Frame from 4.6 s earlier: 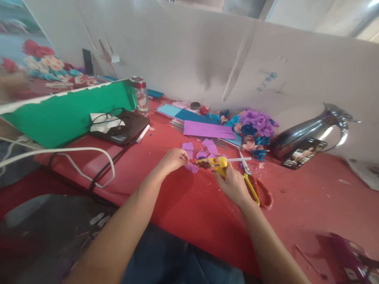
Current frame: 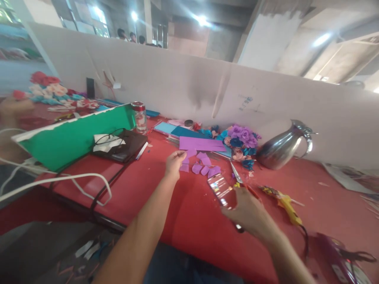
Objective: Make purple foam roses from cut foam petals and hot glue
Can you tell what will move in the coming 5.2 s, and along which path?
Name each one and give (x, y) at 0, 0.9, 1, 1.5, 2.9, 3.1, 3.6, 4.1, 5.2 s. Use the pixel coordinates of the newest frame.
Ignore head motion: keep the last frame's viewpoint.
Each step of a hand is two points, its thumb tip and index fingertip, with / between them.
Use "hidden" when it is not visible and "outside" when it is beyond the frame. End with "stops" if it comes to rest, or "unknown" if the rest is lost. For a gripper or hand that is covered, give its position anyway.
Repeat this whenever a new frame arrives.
black smartphone: (225, 197) (221, 184) (221, 183) (226, 185) stops
thin wire stem with purple foam tip: (184, 155) (189, 156) (189, 156) (191, 156) (192, 156) (192, 157) (197, 160) (202, 165) (200, 163)
left hand: (188, 154)/(185, 154) (192, 156)/(190, 156) (192, 156)/(190, 156) (193, 157)/(191, 156) (194, 157)/(192, 157) (194, 157)/(192, 157) (198, 160)/(196, 160) (204, 166)/(202, 166) (202, 165)/(199, 164)
right hand: (228, 202)/(235, 197) (216, 183)/(230, 171) (215, 183)/(229, 170) (241, 204)/(233, 197) (228, 187)/(219, 180) (230, 184)/(221, 178) (233, 171)/(227, 168) unknown

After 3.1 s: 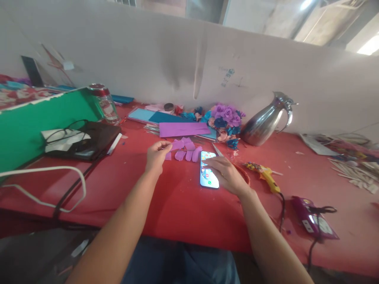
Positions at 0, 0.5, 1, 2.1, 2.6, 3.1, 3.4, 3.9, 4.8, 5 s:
yellow hot glue gun: (266, 174) (266, 174) (266, 174) (266, 174) (269, 172) (271, 169) stops
thin wire stem with purple foam tip: (171, 145) (176, 147) (182, 152) (180, 151) (178, 150) (177, 149) (178, 150) (178, 149) (180, 150) (187, 156)
left hand: (173, 146)/(171, 145) (177, 148)/(176, 148) (185, 153)/(183, 153) (182, 152)/(180, 152) (180, 151)/(178, 150) (179, 150)/(178, 150) (180, 150)/(178, 150) (179, 150)/(178, 150) (182, 151)/(181, 152) (188, 156)/(188, 157)
right hand: (211, 168)/(202, 164) (215, 154)/(209, 152) unknown

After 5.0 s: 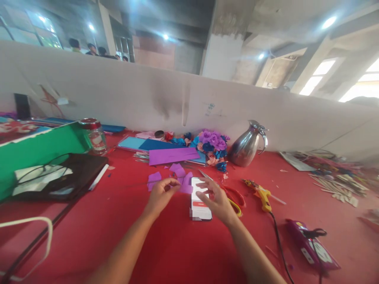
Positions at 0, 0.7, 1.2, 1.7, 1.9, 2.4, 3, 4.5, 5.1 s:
thin wire stem with purple foam tip: (178, 185) (170, 179) (169, 179) (169, 178) (169, 178) (169, 178) (169, 179) (176, 184) (175, 180)
left hand: (180, 185)/(180, 186) (172, 179)/(170, 179) (171, 178)/(169, 179) (171, 179)/(169, 179) (171, 179)/(169, 179) (171, 179)/(169, 179) (170, 179)/(168, 179) (178, 184)/(177, 183) (176, 182)/(175, 182)
right hand: (199, 191)/(199, 181) (221, 190)/(210, 181) (218, 189)/(207, 181) (218, 190)/(207, 182) (220, 187)/(209, 179) (223, 198)/(204, 187) (225, 190)/(211, 176) (175, 192)/(177, 183) (214, 170)/(210, 176)

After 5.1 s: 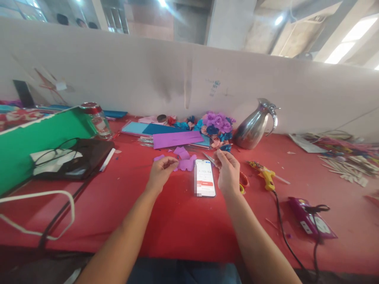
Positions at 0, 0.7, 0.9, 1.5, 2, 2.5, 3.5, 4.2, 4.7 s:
thin wire stem with purple foam tip: (178, 162) (185, 160) (187, 162) (187, 166) (186, 167) (185, 170) stops
left hand: (179, 163)/(178, 163) (177, 161)/(182, 160) (183, 169)/(185, 160) (185, 171)/(185, 170) (185, 172)/(186, 172) (183, 168)/(184, 172) (186, 172)/(185, 174) stops
right hand: (217, 151)/(213, 157) (194, 162)/(193, 164) (193, 163)/(191, 165) (193, 167)/(189, 168) (192, 169)/(188, 169) (191, 171)/(188, 171) stops

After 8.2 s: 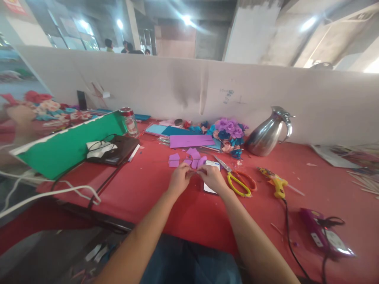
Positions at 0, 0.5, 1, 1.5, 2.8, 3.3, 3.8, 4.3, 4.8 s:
black smartphone: (211, 181) (211, 181) (211, 181) (211, 181) (211, 181) (214, 177) (213, 176) (191, 166) (158, 161)
thin wire stem with purple foam tip: (195, 170) (194, 170) (196, 170) (198, 165) (194, 167) (217, 158) (218, 159) (224, 156) (216, 155)
left hand: (192, 172)/(195, 174) (194, 170)/(194, 173) (194, 173)/(195, 171) (192, 167)/(190, 169) (191, 163)/(192, 163) (205, 167)/(203, 169) (213, 168)/(212, 168) (186, 167)/(185, 159) unknown
right hand: (199, 172)/(195, 172) (199, 173)/(197, 172) (201, 172)/(198, 172) (205, 162)/(203, 165) (198, 172)/(194, 172) (218, 161)/(219, 162) (222, 159)/(225, 160) (219, 159)/(222, 161) (211, 162)/(214, 164)

